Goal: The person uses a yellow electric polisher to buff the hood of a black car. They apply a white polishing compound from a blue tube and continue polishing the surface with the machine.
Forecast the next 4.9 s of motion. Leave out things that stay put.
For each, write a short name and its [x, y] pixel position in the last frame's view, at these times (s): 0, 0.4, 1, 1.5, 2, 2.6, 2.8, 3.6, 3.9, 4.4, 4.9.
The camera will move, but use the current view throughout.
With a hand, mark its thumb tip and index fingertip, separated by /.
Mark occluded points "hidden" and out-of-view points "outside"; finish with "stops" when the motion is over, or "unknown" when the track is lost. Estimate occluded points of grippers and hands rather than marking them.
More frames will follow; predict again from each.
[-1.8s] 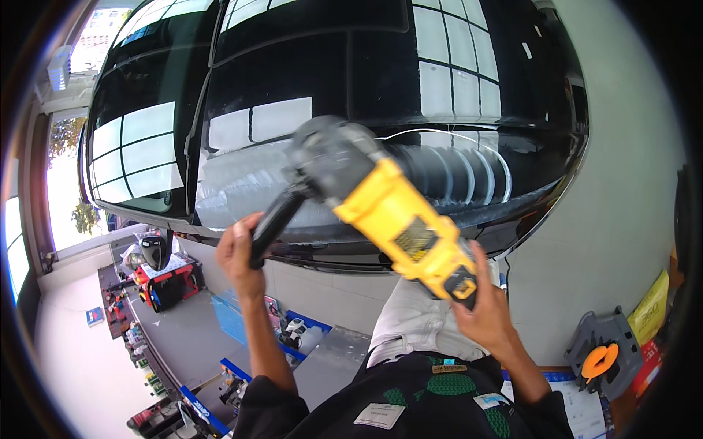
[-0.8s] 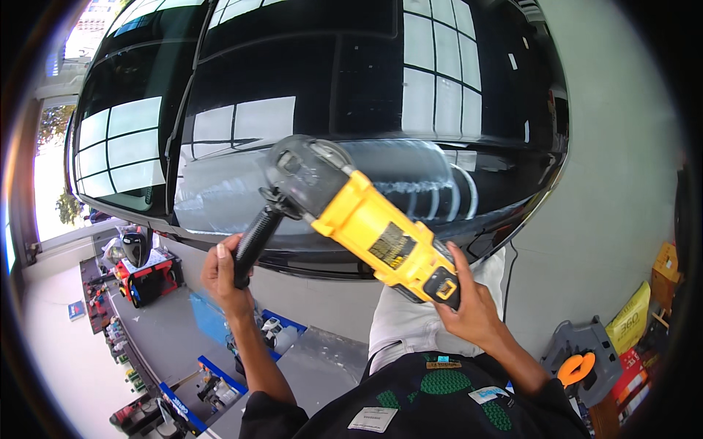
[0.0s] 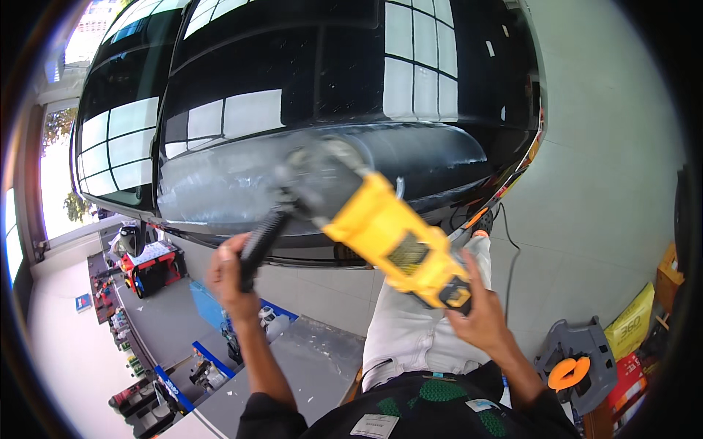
yellow electric polisher: [371, 219] [466, 211] [436, 232] [540, 217] [482, 245] [401, 279] [460, 247] [333, 271] [457, 264] [299, 287] [396, 277]
left hand: [227, 249]/[248, 240] [333, 250]/[342, 237] [313, 286]/[323, 271] [491, 259]/[486, 247] [425, 313]/[420, 300] [338, 341]/[333, 327] [378, 320]/[381, 308] [222, 307]/[228, 291] [330, 290]/[338, 276] [205, 307]/[214, 298] [269, 278]/[266, 273]
right hand: [453, 308]/[471, 250] [506, 288]/[523, 239] [497, 296]/[507, 244] [538, 279]/[554, 246] [496, 287]/[517, 257] [440, 298]/[460, 269] [468, 285]/[494, 261] [392, 325]/[415, 292] [453, 325]/[484, 299] [371, 340]/[385, 304] [421, 346]/[455, 322]

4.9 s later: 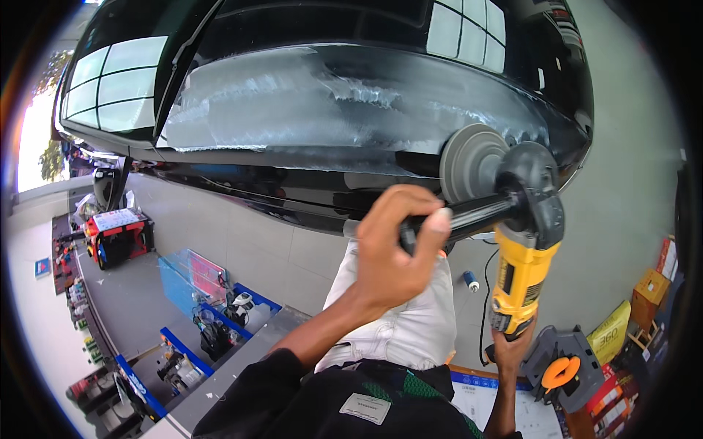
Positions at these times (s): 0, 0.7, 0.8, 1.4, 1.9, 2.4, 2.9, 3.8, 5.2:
yellow electric polisher: [527, 236] [358, 222] [438, 215] [282, 216] [376, 201] [319, 224] [186, 200] [206, 198] [217, 132]
left hand: [436, 216]/[429, 210] [198, 233]/[215, 226] [274, 227]/[283, 217] [153, 228]/[166, 223] [211, 217]/[218, 205] [185, 252]/[194, 243] [118, 233]/[126, 227] [124, 225]/[134, 220] [124, 147]/[136, 147]
right hand: [493, 327]/[526, 299] [392, 310]/[427, 272] [432, 314]/[467, 284] [344, 313]/[376, 263] [412, 309]/[450, 270] [368, 312]/[404, 272] [260, 270]/[263, 214] [281, 281]/[294, 225] [282, 235]/[306, 169]

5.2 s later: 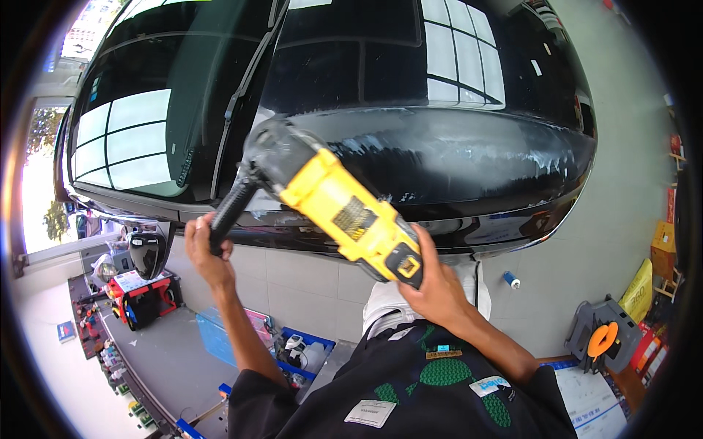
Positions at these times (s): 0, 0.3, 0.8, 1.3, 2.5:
yellow electric polisher: [327, 198] [510, 183] [473, 191] [494, 197] [597, 192]
left hand: [197, 219]/[212, 218] [394, 161]/[396, 166] [331, 199]/[338, 201] [375, 207]/[380, 210] [579, 162]/[570, 159]
right hand: [407, 281]/[422, 222] [525, 274]/[545, 233] [507, 289]/[525, 240] [524, 284]/[538, 237] [584, 265]/[598, 235]

